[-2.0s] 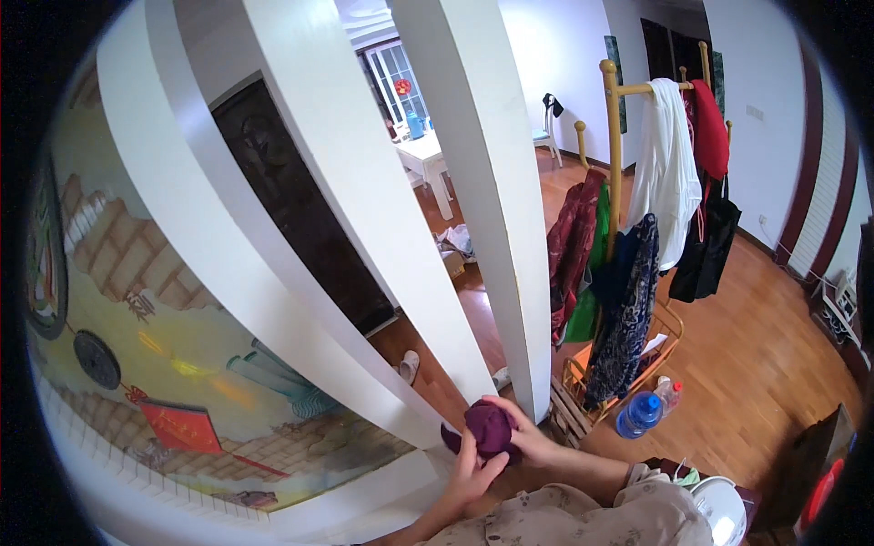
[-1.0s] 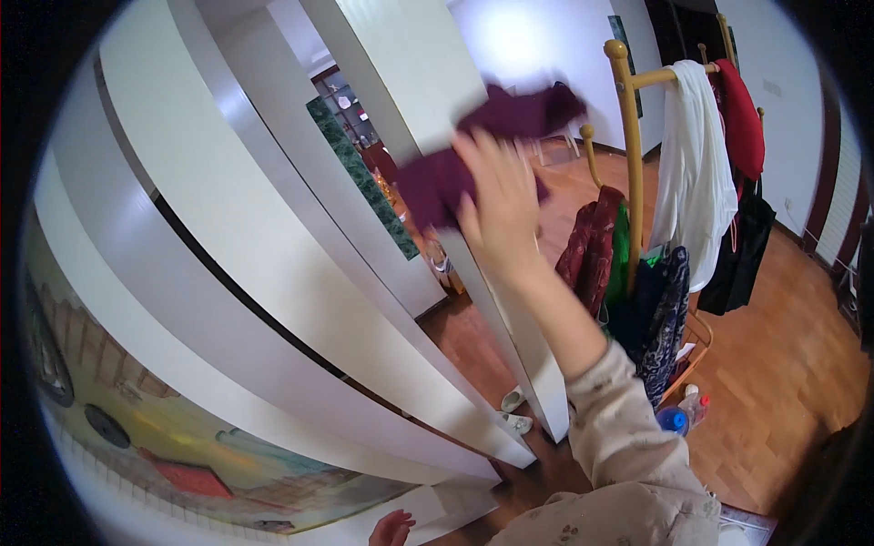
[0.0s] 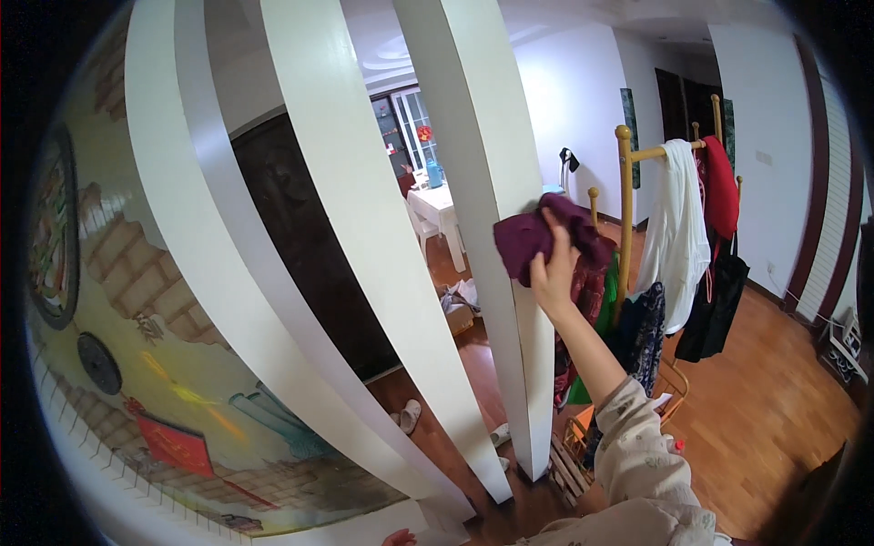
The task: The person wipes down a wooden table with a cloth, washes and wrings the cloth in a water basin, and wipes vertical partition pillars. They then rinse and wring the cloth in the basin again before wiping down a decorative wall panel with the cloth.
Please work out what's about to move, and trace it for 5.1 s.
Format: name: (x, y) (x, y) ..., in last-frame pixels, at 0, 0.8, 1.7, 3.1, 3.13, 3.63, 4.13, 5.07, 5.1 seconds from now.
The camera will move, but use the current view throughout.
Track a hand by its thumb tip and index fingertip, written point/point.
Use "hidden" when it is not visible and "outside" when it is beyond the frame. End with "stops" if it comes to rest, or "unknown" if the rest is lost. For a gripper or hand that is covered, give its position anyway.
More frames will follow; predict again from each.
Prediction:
purple cloth: (541, 238) (568, 361) outside (474, 287) (455, 298) hidden hidden (444, 481) (449, 479)
left hand: (410, 543)/(405, 531) (409, 538)/(409, 525) (353, 421)/(306, 423) (307, 480)/(272, 472) (307, 482)/(270, 476) (296, 509)/(267, 511) outside outside outside
right hand: (538, 254)/(547, 216) (566, 334)/(552, 307) outside (443, 318)/(438, 284) (419, 329)/(412, 297) outside (145, 108)/(132, 94) (472, 464)/(457, 458) (477, 464)/(459, 461)

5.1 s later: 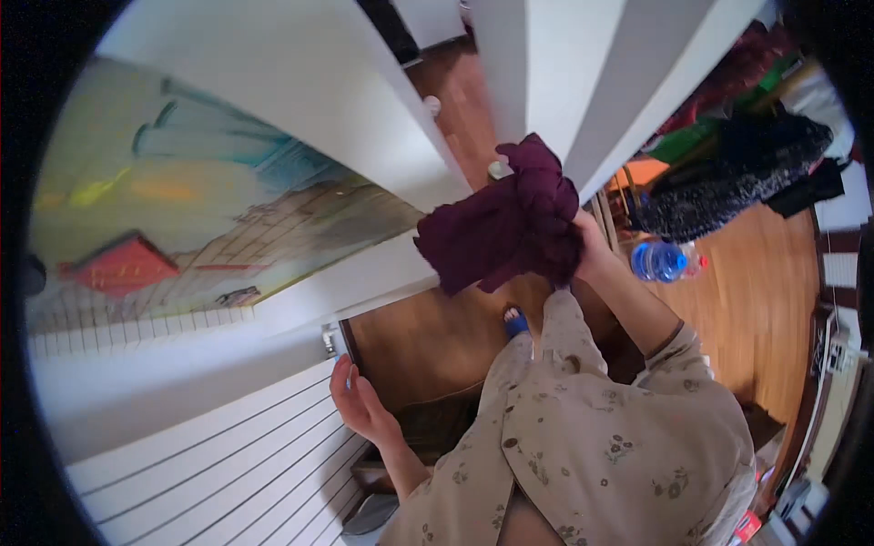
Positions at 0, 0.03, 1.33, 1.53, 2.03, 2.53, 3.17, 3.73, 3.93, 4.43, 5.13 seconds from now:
purple cloth: (508, 222) (519, 223) (564, 205) (651, 186) (638, 136) (670, 68) (632, 141) (635, 140) (636, 150) (636, 144) (691, 94)
left hand: (360, 378)/(344, 362) (362, 374)/(347, 358) (455, 350)/(458, 337) (468, 343)/(471, 331) (511, 292)/(518, 282) (505, 148)/(525, 107) (444, 122)/(459, 85) (441, 119)/(453, 86) (442, 123)/(454, 93) (433, 120)/(446, 92) (440, 123)/(444, 99)
right hand: (554, 205)/(532, 189) (565, 209)/(539, 196) (570, 225)/(561, 209) (653, 197)/(667, 170) (607, 137)/(631, 126) (641, 91)/(671, 73) (618, 155)/(630, 139) (621, 152)/(631, 133) (619, 161)/(633, 139) (615, 156)/(632, 133) (664, 95)/(696, 85)

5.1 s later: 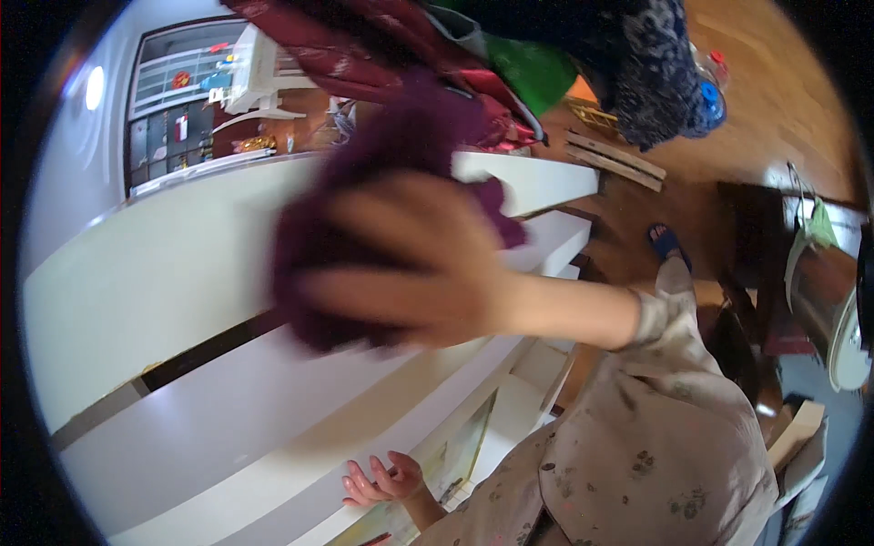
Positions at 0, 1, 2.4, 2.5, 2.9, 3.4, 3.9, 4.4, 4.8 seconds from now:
purple cloth: (376, 218) (550, 173) (605, 217) (614, 228) (611, 246) (559, 166) (565, 189) (591, 281) (534, 262)
right hand: (377, 305)/(340, 262) (536, 210)/(544, 182) (621, 218)/(614, 210) (631, 229)/(618, 218) (615, 239)/(609, 229) (550, 194)/(553, 179) (555, 201)/(563, 187) (587, 294)/(589, 270) (527, 287)/(531, 264)

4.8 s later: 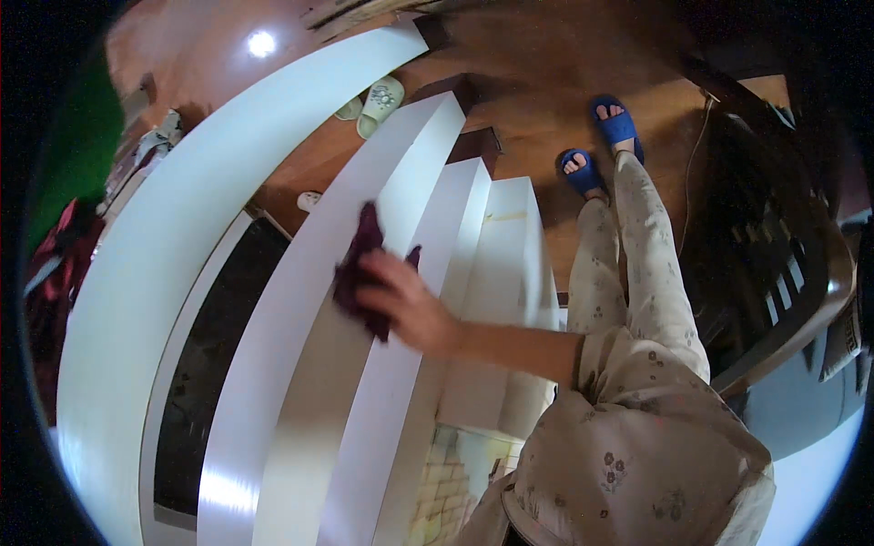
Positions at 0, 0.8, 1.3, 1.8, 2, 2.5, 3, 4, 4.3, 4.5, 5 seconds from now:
purple cloth: (366, 273) (510, 145) (547, 246) (497, 383) (454, 380) (411, 182) (506, 148) (472, 157) (460, 246) (445, 281) (459, 248)
right hand: (384, 314)/(358, 289) (519, 130)/(503, 129) (564, 212)/(522, 226) (513, 388)/(476, 365) (475, 390)/(441, 362) (420, 199)/(411, 168) (511, 143)/(507, 136) (472, 165)/(465, 159) (436, 276)/(421, 272) (430, 281)/(414, 280) (423, 295)/(412, 296)

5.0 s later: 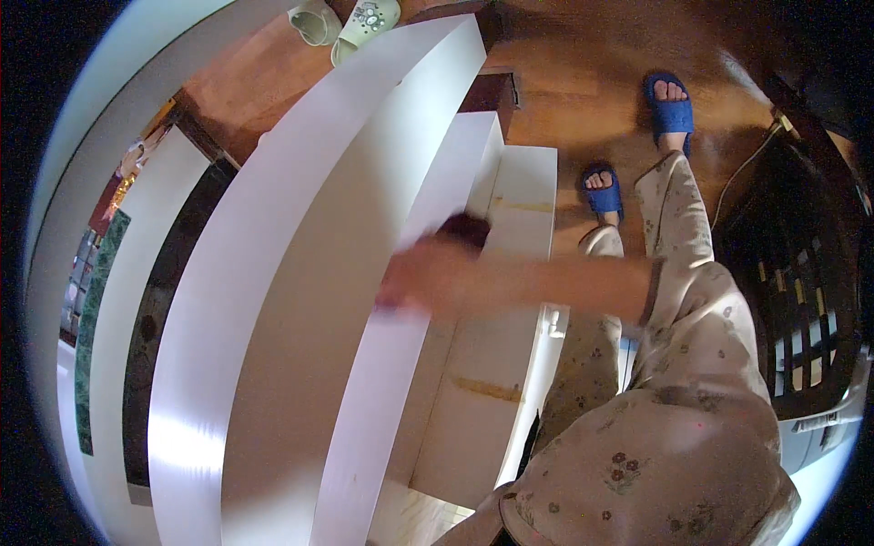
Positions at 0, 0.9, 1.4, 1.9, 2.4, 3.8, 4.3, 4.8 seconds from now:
purple cloth: (451, 243) (466, 185) (361, 510) (358, 415) (334, 499) hidden (375, 533) outside
right hand: (393, 312)/(377, 307) (451, 192)/(434, 183) (359, 514)/(331, 505) (308, 425)/(300, 409) (310, 499)/(287, 484) unknown

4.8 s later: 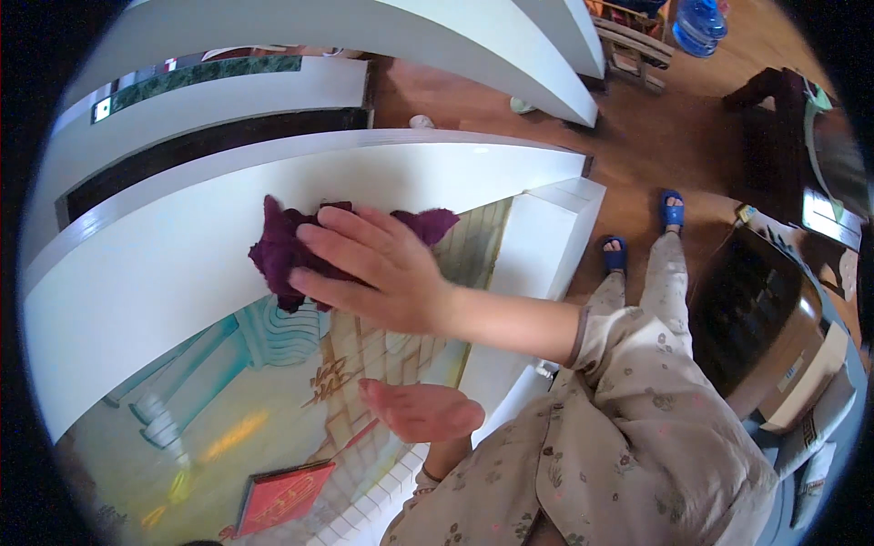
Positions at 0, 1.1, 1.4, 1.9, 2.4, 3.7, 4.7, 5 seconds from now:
purple cloth: (314, 253) (526, 150) (580, 149) (550, 150) (594, 168) (582, 174) (624, 141) (582, 151)
left hand: (465, 419)/(386, 423) (523, 362)/(472, 329) (569, 279)/(552, 242) (596, 293)/(566, 229) (587, 300)/(567, 232) (571, 299)/(553, 244) (596, 253)/(588, 213) (598, 254)/(590, 214)
right hand: (340, 285)/(322, 256) (523, 161)/(538, 138) (579, 164)/(572, 145) (555, 183)/(552, 182) (606, 177)/(599, 165) (582, 168)/(590, 165) (625, 126)/(609, 131) (576, 141)/(575, 137)

